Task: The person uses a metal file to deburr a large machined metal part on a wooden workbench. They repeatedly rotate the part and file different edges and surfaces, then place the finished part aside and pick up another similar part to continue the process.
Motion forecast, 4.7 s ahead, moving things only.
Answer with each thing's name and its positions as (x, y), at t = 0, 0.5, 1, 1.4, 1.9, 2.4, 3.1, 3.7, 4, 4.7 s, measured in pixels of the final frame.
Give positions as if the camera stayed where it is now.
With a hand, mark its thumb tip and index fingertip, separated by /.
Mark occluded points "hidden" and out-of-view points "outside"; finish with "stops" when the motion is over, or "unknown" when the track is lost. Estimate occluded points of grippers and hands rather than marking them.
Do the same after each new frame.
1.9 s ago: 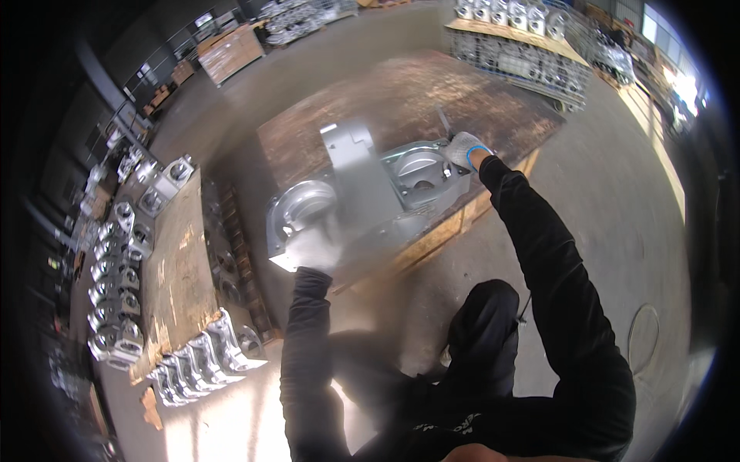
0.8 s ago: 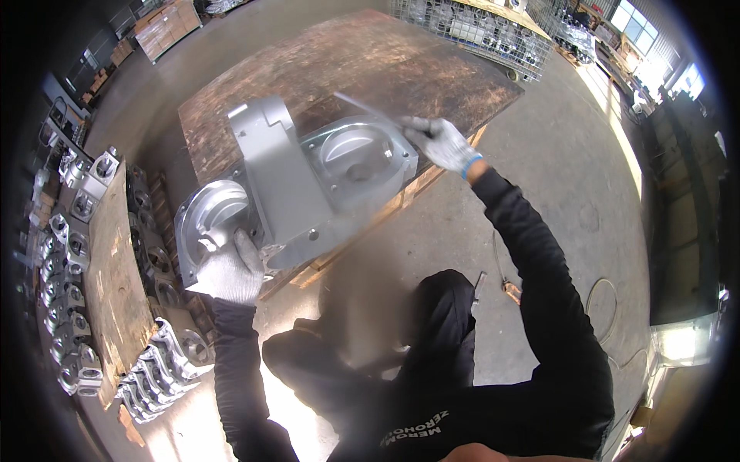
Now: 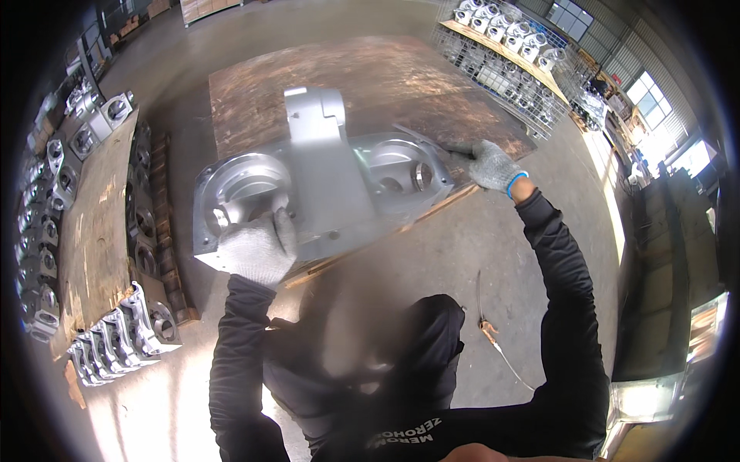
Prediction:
metal file with green-black handle: (437, 143) (409, 138) (370, 146) (319, 147) (242, 152) (231, 152) (211, 169) (224, 228) (209, 246) (317, 323)
left hand: (280, 212)/(273, 226) (287, 208)/(280, 225) (291, 207)/(283, 222) (294, 205)/(286, 213) (298, 206)/(289, 218) (301, 204)/(294, 217) (301, 205)/(296, 219) (312, 204)/(300, 191) (316, 198)/(304, 176) (212, 212)/(218, 195)
right hand: (450, 158)/(446, 151) (411, 144)/(406, 137) (379, 164)/(370, 157) (333, 157)/(325, 139) (254, 155)/(239, 157) (248, 156)/(244, 147) (220, 177)/(216, 167) (245, 225)/(227, 222) (232, 246)/(215, 241) (321, 319)/(322, 315)

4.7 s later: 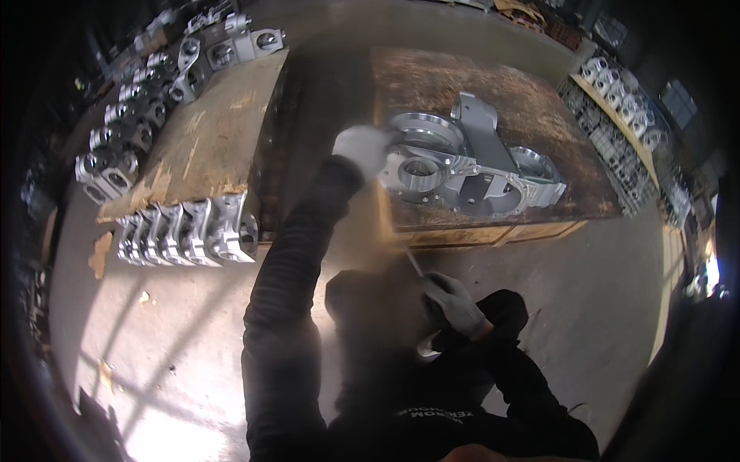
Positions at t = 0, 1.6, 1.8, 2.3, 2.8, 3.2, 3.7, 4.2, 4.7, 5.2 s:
metal file with green-black handle: (423, 277) (442, 235) (447, 213) (436, 242) (448, 267) (488, 232) (480, 233) (544, 239) (564, 204) (539, 186)
left hand: (388, 148)/(395, 138) (388, 148)/(372, 130) (418, 147)/(411, 128) (411, 148)/(402, 142) (420, 149)/(407, 143) (423, 147)/(418, 130) (477, 257)/(473, 232) (436, 184)/(418, 159) (427, 181)/(409, 161) (435, 187)/(417, 169)
right hand: (430, 274)/(428, 273) (434, 271)/(438, 245) (449, 242)/(455, 220) (438, 276)/(441, 255) (448, 289)/(452, 268) (493, 250)/(492, 234) (492, 248)/(490, 235) (537, 269)/(545, 248) (570, 222)/(564, 211) (547, 203)/(542, 192)

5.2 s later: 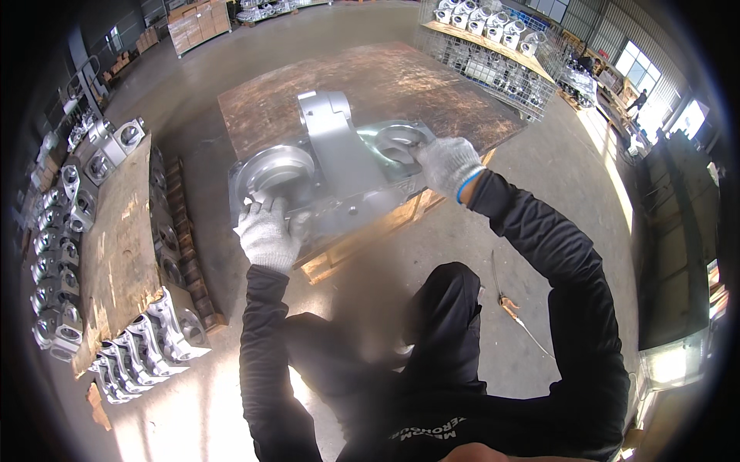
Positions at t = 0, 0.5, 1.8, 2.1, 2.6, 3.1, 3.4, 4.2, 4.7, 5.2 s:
metal file with green-black handle: (412, 150) (416, 148) (365, 135) (331, 54) (346, 103) (357, 140) (350, 122) (352, 97) (387, 61) (432, 127)
left hand: (303, 212)/(280, 202) (306, 214)/(282, 206) (320, 131)/(332, 138) (339, 62)/(348, 80) (374, 141)/(362, 143) (412, 151)/(405, 152) (392, 160)/(392, 162) (392, 118)/(388, 118) (337, 97)/(326, 79) (301, 179)/(286, 193)
right hand: (428, 163)/(418, 155) (433, 164)/(424, 155) (404, 170)/(399, 170) (402, 121)/(405, 115) (404, 127)/(405, 130) (422, 125)/(419, 128) (421, 129)/(419, 131) (425, 120)/(428, 118) (397, 71)/(394, 67) (389, 137)/(394, 138)

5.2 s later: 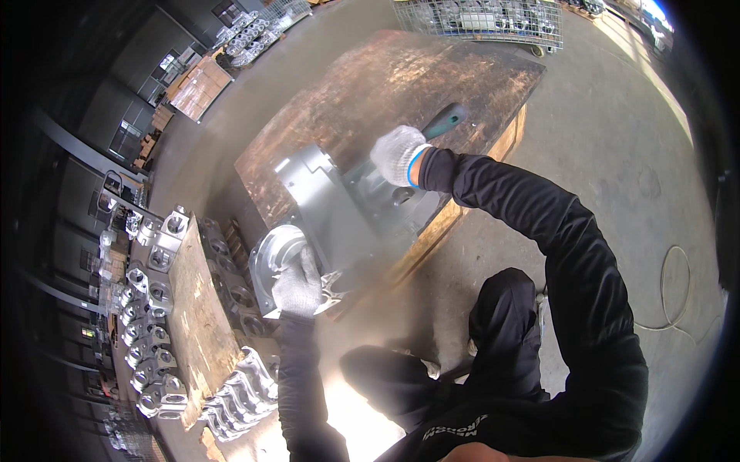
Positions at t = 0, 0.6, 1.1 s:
metal file with green-black handle: (425, 133) (420, 108) (450, 116)
right hand: (382, 167)/(390, 163) (414, 177)/(417, 170) (398, 143)/(409, 139)

